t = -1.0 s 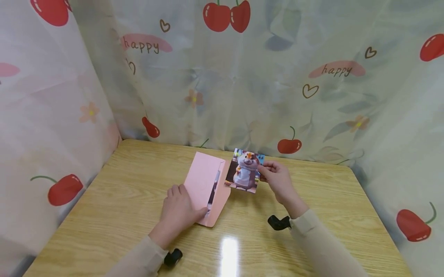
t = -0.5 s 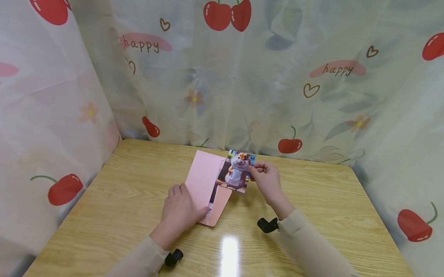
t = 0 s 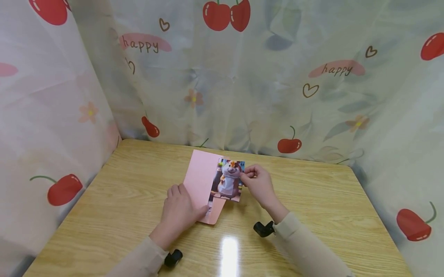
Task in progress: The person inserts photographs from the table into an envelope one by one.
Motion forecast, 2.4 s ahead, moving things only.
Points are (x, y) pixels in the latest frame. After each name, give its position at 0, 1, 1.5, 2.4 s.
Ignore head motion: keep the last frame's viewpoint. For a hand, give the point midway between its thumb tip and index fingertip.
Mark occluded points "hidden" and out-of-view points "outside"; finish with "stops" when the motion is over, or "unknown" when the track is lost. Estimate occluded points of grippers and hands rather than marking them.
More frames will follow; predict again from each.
hamster photograph: (228, 179) (221, 188) (217, 191) (212, 187)
right hand: (241, 172) (228, 180) (220, 184) (220, 182)

